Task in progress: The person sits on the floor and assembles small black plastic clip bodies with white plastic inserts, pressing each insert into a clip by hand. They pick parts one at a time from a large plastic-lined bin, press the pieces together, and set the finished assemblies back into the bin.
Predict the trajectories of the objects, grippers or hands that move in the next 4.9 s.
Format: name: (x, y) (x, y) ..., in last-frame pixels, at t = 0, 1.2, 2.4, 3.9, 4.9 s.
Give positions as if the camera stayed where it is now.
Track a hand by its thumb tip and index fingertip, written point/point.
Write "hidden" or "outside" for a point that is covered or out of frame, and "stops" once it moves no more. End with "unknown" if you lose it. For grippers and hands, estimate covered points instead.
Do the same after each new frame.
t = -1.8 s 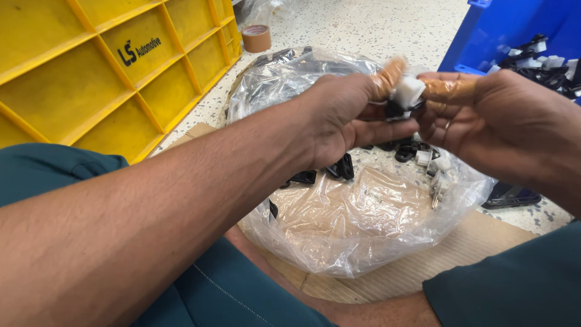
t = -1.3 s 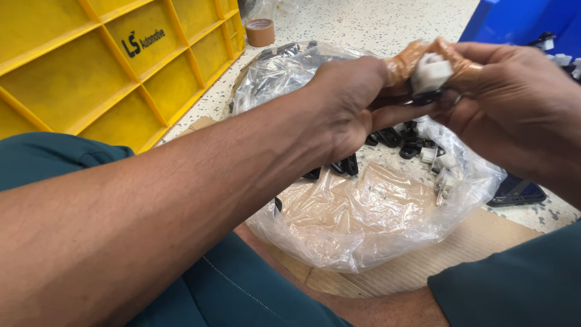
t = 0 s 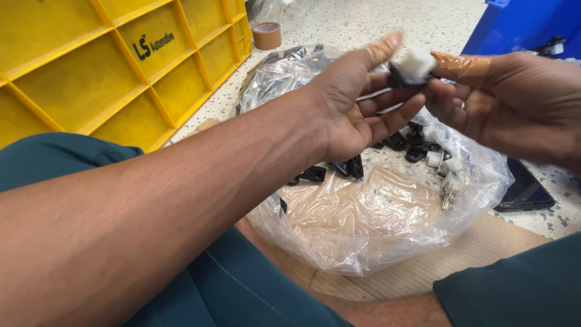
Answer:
black clip with white insert: (411, 71) (440, 87) (422, 82) hidden hidden
clear plastic bag of parts: (374, 182) (374, 182) (374, 182) (380, 168) (381, 159)
left hand: (408, 55)/(411, 86) (434, 80)/(442, 96) (427, 77)/(435, 86) (381, 92)/(375, 104) (376, 102)/(374, 103)
right hand: (440, 58)/(416, 71) (449, 57)/(427, 60) (459, 62)/(431, 76) (426, 184)/(419, 152) (437, 164)/(453, 141)

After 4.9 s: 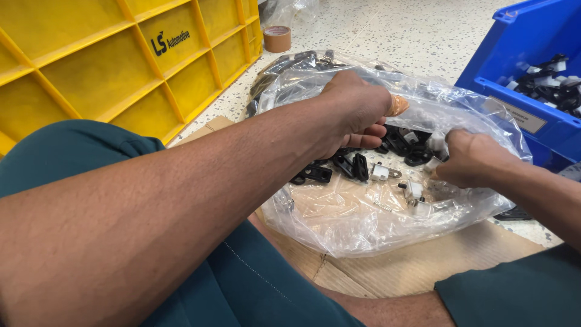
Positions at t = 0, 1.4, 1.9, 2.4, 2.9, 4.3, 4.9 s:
clear plastic bag of parts: (386, 163) (389, 164) (395, 155) (393, 151) (393, 152) (395, 146) (399, 143)
left hand: (382, 108)/(381, 110) (388, 103)/(386, 109) (396, 75)/(386, 84) (393, 76)/(379, 83) (380, 73)/(368, 79) (380, 84)/(364, 81) (382, 82)/(366, 78)
right hand: (438, 173)/(454, 151) (441, 154)/(430, 143) (432, 146)/(431, 128) (417, 150)/(430, 112) (440, 158)/(427, 136) (426, 145)/(422, 120) (426, 145)/(431, 121)

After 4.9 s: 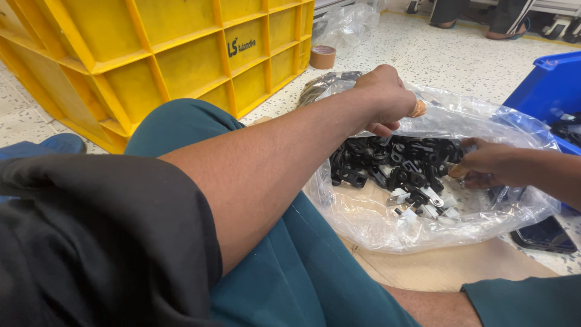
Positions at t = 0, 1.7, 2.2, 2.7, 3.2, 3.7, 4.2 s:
clear plastic bag of parts: (425, 168) (438, 164) stops
black plastic clip body: hidden hidden hidden (361, 176) (348, 170) (372, 171) (357, 169)
white plastic insert with metal tab: hidden hidden hidden hidden hidden (389, 194) (407, 186)
left hand: (419, 108)/(403, 103) outside (389, 156)/(381, 153) (365, 178)/(356, 169) (355, 160)/(353, 163) (374, 167)/(377, 171) (363, 169)/(362, 169)
right hand: (451, 175)/(458, 153) (421, 152)/(413, 137) (403, 234)/(400, 202) (401, 214)/(418, 205) (408, 196)/(397, 174) (389, 206)/(397, 194) (418, 194)/(402, 183)

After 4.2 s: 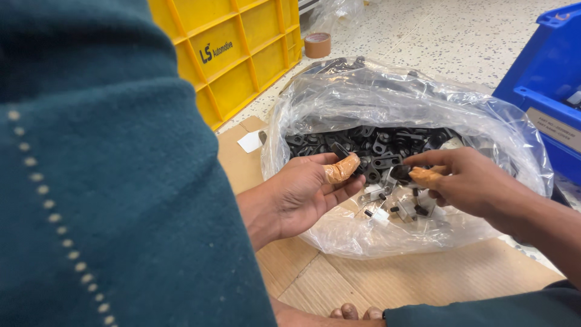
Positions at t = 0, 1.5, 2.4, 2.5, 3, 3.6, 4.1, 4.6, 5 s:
black plastic clip body: (347, 162) (381, 151) (363, 167) (364, 169) (366, 177) (388, 170) (394, 183) (390, 199) (370, 168)
white plastic insert with metal tab: (415, 174) (385, 178) (368, 144) (368, 150) (366, 162) (390, 154) (402, 171) (400, 188) (373, 156)
left hand: (352, 162)/(353, 162) (352, 159)/(371, 140) (357, 154)/(362, 140) (354, 152)/(361, 144) (365, 153)/(378, 159) (379, 141)/(393, 151) (387, 150)/(396, 161) (395, 167)/(404, 177) (369, 140)/(373, 158)
right hand: (426, 182)/(409, 172) (405, 178)/(378, 170) (379, 167)/(372, 168) (381, 167)/(370, 165) (387, 148)/(368, 151) (412, 134)/(390, 142) (415, 134)/(387, 146) (392, 154)/(379, 153) (396, 147)/(380, 152)

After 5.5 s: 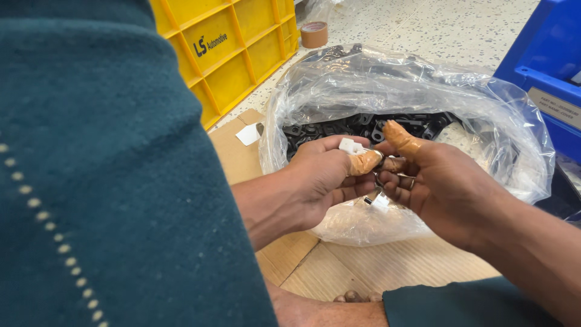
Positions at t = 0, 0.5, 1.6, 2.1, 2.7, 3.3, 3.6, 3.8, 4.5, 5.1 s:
black plastic clip body: (374, 161) (396, 160) hidden hidden hidden hidden hidden hidden hidden hidden
white plastic insert with metal tab: (352, 147) (376, 140) hidden hidden hidden hidden hidden hidden hidden hidden
black plastic clip body: hidden hidden (328, 165) (332, 162) (348, 152) (355, 151) (365, 146) (357, 115) (369, 131) (370, 142)
white plastic insert with metal tab: hidden hidden (428, 185) (431, 186) (419, 162) (376, 148) (379, 143) (383, 126) (384, 123) (384, 117)
left hand: (373, 156)/(372, 147) (393, 158)/(397, 157) (330, 147)/(335, 133) (328, 164)/(330, 153) (345, 158)/(341, 153) (348, 154)/(347, 151) (354, 147)/(363, 140) (357, 133)/(364, 125) (357, 114)/(368, 132) (369, 127)/(371, 115)
right hand: (394, 135)/(376, 152) (402, 128)/(384, 142) (465, 89)/(445, 76) (424, 204)/(419, 180) (408, 174)/(409, 156) (365, 165)/(370, 141) (373, 159)/(372, 135) (387, 138)/(378, 120) (393, 136)/(382, 120) (390, 133)/(382, 120)

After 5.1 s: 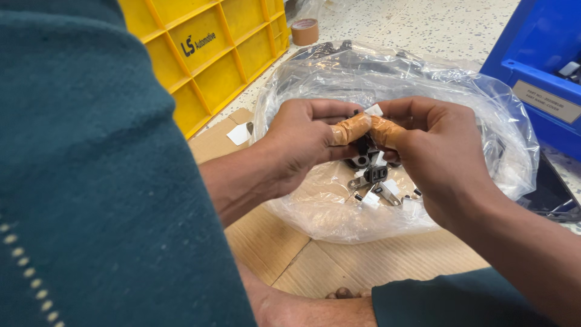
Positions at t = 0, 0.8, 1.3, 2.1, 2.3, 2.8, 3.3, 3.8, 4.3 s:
black plastic clip body: (361, 138) (366, 157) (387, 142) (387, 165) (376, 161) (372, 134) (374, 145) (392, 147) (395, 155)
white plastic insert with metal tab: (373, 113) (366, 141) (390, 126) (395, 151) (386, 146) (370, 119) (351, 124) (373, 125) (375, 134)
left hand: (360, 123)/(362, 112) (360, 129)/(374, 138) (377, 113)/(389, 126) (388, 131)/(395, 142) (376, 131)/(379, 141) (353, 99)/(362, 130) (372, 135)/(373, 135) (383, 142)/(396, 139) (393, 150)/(398, 146)
right hand: (381, 128)/(373, 116) (391, 112)/(376, 119) (406, 121)/(388, 114) (393, 115)/(376, 114) (392, 114)/(375, 123) (401, 137)/(381, 141) (389, 119)/(369, 137) (398, 116)/(384, 128) (396, 120)/(378, 124)

